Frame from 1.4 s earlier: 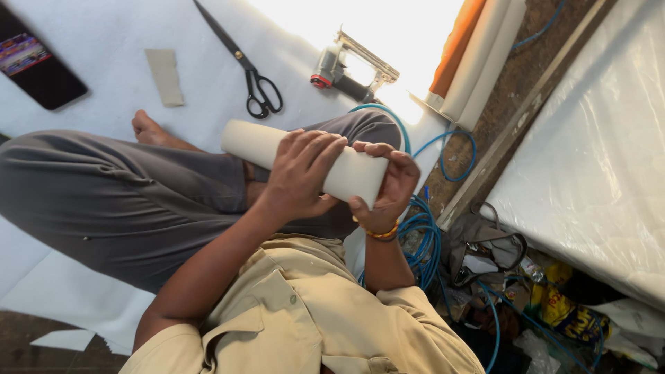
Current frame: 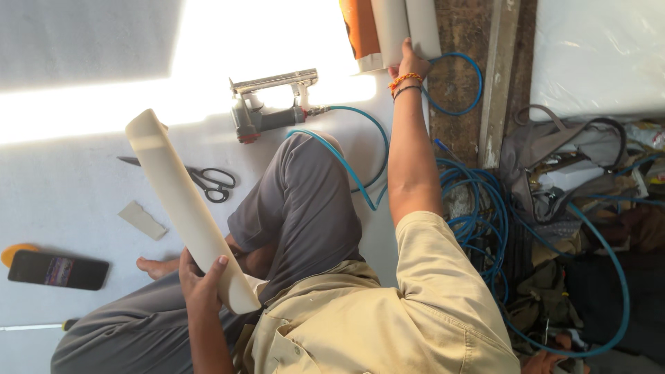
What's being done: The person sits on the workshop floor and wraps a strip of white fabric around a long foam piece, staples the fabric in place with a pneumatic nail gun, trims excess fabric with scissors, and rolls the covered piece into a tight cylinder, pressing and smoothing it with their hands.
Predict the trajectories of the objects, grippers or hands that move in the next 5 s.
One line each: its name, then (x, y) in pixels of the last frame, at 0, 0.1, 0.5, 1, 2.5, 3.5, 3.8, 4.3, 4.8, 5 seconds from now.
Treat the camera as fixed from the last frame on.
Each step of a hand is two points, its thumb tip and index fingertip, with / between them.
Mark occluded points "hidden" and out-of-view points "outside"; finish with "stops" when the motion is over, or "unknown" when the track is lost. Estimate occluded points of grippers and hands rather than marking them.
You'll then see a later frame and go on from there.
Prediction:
white fabric-covered foam strip: (191, 211) (193, 212) (174, 166) (195, 202) (176, 217) (160, 219) (189, 180) (231, 189) (262, 191) (277, 205)
white fabric-covered foam strip: (391, 26) (389, 24) (348, 44) (235, 186) (218, 181) (208, 171) (230, 154) outside (349, 39) (349, 39)
left hand: (224, 256)/(206, 239) (222, 254)/(204, 237) (223, 224)/(193, 192) (210, 219)/(171, 194) (240, 260)/(179, 248) (240, 266)/(171, 256) (247, 232)/(191, 206) (249, 246)/(233, 200) (292, 265)/(257, 218) (303, 279)/(262, 232)
right hand: (407, 19)/(408, 43) (399, 24)/(416, 50) (359, 57)/(354, 56) (274, 222)/(266, 198) (298, 254)/(281, 222) (299, 256)/(275, 222) (301, 241)/(284, 201) (356, 63)/(354, 45) (298, 173)/(299, 137) (251, 249)/(221, 204)

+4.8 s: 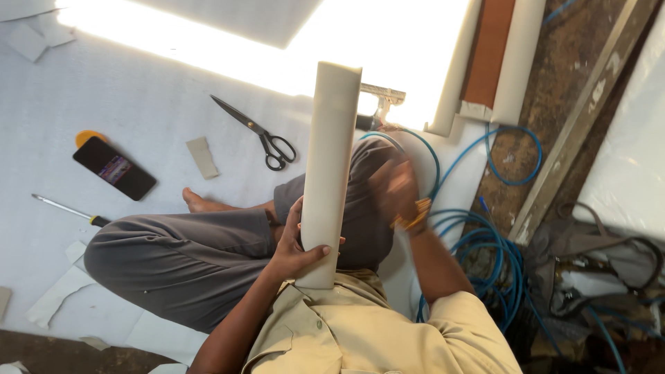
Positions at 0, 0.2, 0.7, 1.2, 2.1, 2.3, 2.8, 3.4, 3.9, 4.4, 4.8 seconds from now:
white fabric-covered foam strip: (327, 175) (331, 193) (332, 199) (324, 183) (419, 329) outside outside (287, 235) (288, 236) (285, 238) (278, 240)
left hand: (326, 249)/(310, 196) (327, 268)/(308, 211) (325, 276)/(314, 222) (322, 271)/(309, 210) (225, 358)/(275, 289) outside outside (259, 325)/(260, 260) (270, 321)/(263, 260) stops
right hand: (368, 172)/(383, 141) (302, 219)/(297, 169) (291, 227)/(278, 170) (356, 116)/(362, 78) (433, 285)/(403, 279) (441, 331)/(413, 334) (494, 346)/(478, 337) (306, 222)/(310, 194) (302, 201)/(306, 191) (308, 176)/(304, 188) (278, 224)/(292, 196)

